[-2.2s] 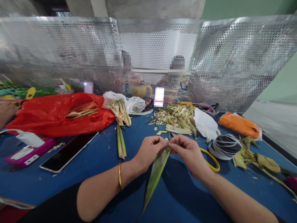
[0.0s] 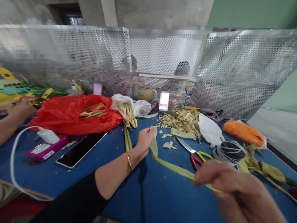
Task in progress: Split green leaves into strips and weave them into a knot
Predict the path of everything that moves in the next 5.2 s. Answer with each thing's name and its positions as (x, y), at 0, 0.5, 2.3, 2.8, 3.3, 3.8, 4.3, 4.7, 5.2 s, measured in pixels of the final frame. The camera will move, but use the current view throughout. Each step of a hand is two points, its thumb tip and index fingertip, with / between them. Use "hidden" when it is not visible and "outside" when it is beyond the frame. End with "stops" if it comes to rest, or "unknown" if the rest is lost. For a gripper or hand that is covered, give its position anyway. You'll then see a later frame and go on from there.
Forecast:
wide green leaf: (154, 144) (144, 132) (148, 146) (149, 148) (149, 148) (156, 159) (168, 158) (166, 157) (165, 159)
narrow green leaf strip: (181, 171) (189, 170) (178, 178) stops
white tissue: (210, 129) (210, 129) hidden hidden (231, 172) (204, 133) stops
left hand: (158, 127)/(154, 135) (148, 122)/(146, 129) (159, 130)/(157, 135) (159, 131)/(157, 138) (159, 130)/(157, 137) (168, 133)/(166, 138) (168, 134)/(167, 140) (166, 133)/(165, 138) (166, 134)/(166, 138)
right hand: (211, 184)/(215, 190) (203, 143)/(203, 146) unknown

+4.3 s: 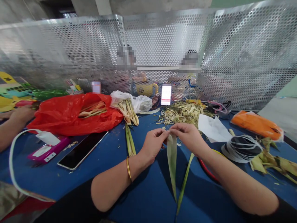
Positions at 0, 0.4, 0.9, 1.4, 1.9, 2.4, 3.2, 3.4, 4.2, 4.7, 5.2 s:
wide green leaf: (172, 158) (170, 157) (170, 158) (171, 159) (167, 155) (167, 156) (165, 155) (161, 153) (167, 150) (165, 148) (165, 138)
left hand: (172, 131)/(170, 137) (170, 130)/(168, 136) (169, 131)/(169, 135) (170, 131)/(169, 136) (167, 126)/(167, 134) (169, 129)/(167, 135) (167, 128)/(165, 136) (165, 129)/(164, 135) (167, 128)/(165, 134) (164, 127)/(163, 133) (159, 124)/(157, 130)
right hand: (170, 129)/(169, 133) (169, 131)/(170, 134) (168, 130)/(170, 134) (170, 132)/(170, 134) (168, 130)/(170, 133) (170, 130)/(170, 134) (169, 132)/(170, 135) (166, 134)/(167, 135) (168, 133)/(170, 137) (165, 135)/(168, 139) (171, 135)/(168, 136)

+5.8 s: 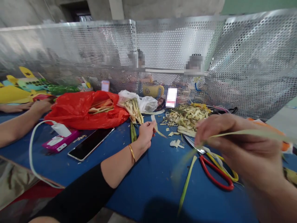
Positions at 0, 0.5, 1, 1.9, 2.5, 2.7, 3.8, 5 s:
wide green leaf: (218, 135) (174, 149) (171, 150) (168, 152) (162, 158) (159, 159) (165, 149) (158, 147)
pale leaf strip: (156, 113) (156, 113) (156, 113) (156, 113) (156, 113) (156, 113) (156, 113) (146, 113)
left hand: (157, 120)/(155, 126) (173, 129)/(171, 134) (174, 130)/(174, 135) (178, 131)/(177, 137) (182, 137)/(182, 143) (178, 137)/(176, 142) (178, 137)/(178, 145) (155, 127)/(157, 128)
right hand: (206, 138)/(208, 141) (173, 133)/(175, 126) (171, 139)/(169, 132) (174, 129)/(174, 128) (177, 128)/(177, 135) (181, 137)/(180, 140) (179, 137)/(176, 133) (151, 118)/(148, 119)

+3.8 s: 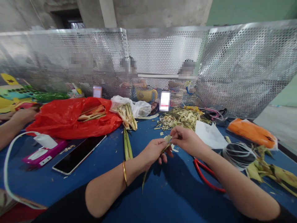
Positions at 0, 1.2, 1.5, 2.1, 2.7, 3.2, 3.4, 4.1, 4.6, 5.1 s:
wide green leaf: (159, 155) (151, 153) (152, 153) (154, 158) (157, 173) (159, 167) (157, 170) (157, 175) (157, 177) (167, 160)
pale leaf strip: (149, 117) (139, 118) (142, 114) (153, 135) (174, 149) (173, 151) (174, 155) hidden hidden hidden
left hand: (171, 141)/(171, 149) (148, 132)/(150, 133) (149, 133)/(151, 133) (159, 138)/(161, 138) (176, 146)/(175, 157) unknown
right hand: (172, 141)/(170, 137) (144, 123)/(141, 124) (147, 119)/(143, 118) (165, 172)/(154, 169) (180, 149)/(177, 147) (178, 146)/(179, 148) (178, 150)/(179, 153) (182, 149)/(177, 147) (178, 151)/(175, 152) (187, 140)/(188, 146)

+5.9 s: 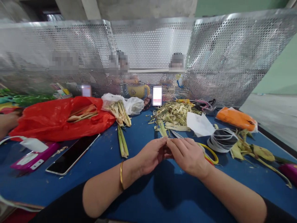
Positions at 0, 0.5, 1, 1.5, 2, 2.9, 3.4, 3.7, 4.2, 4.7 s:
wide green leaf: (164, 135) (158, 142) (154, 146) (168, 142) (167, 142) (151, 154) (150, 155) (148, 156) stops
left hand: (171, 137)/(175, 145) (161, 138)/(162, 140) (158, 132)/(159, 136) (169, 145)/(169, 155) (168, 142)/(167, 151) (166, 139)/(164, 146) (165, 139)/(164, 145) (162, 136)/(160, 140) stops
right hand: (171, 147)/(168, 144) (163, 164)/(161, 161) (155, 181)/(158, 181) (167, 141)/(168, 140) (170, 136)/(173, 141) (197, 135)/(192, 135) (193, 133)/(191, 136) (177, 125)/(181, 127) (190, 137)/(186, 137) (190, 129)/(188, 130)

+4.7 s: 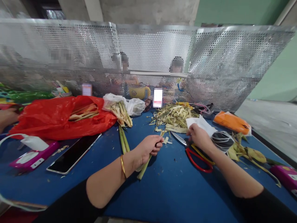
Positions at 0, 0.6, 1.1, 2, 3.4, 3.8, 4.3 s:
wide green leaf: (150, 156) (152, 158) (154, 167) (149, 158) (150, 156) (155, 155) (157, 160)
red and yellow scissors: (191, 149) (191, 149) (191, 149) (200, 158) (195, 159) (194, 162) (194, 162)
thin piece of wire: hidden (170, 153) (177, 153) (173, 141) hidden hidden hidden
left hand: (163, 138)/(162, 142) (168, 144)/(166, 147) (172, 152)/(168, 154) (162, 140)/(161, 143) (166, 141)/(163, 144) (173, 142)/(168, 148) (176, 145)/(172, 153)
right hand: (190, 131)/(188, 132) (175, 157)/(172, 159) (157, 189)/(158, 187) (205, 169)/(199, 155) (199, 167)/(197, 160) (169, 139)/(167, 137) (173, 139)/(175, 146)

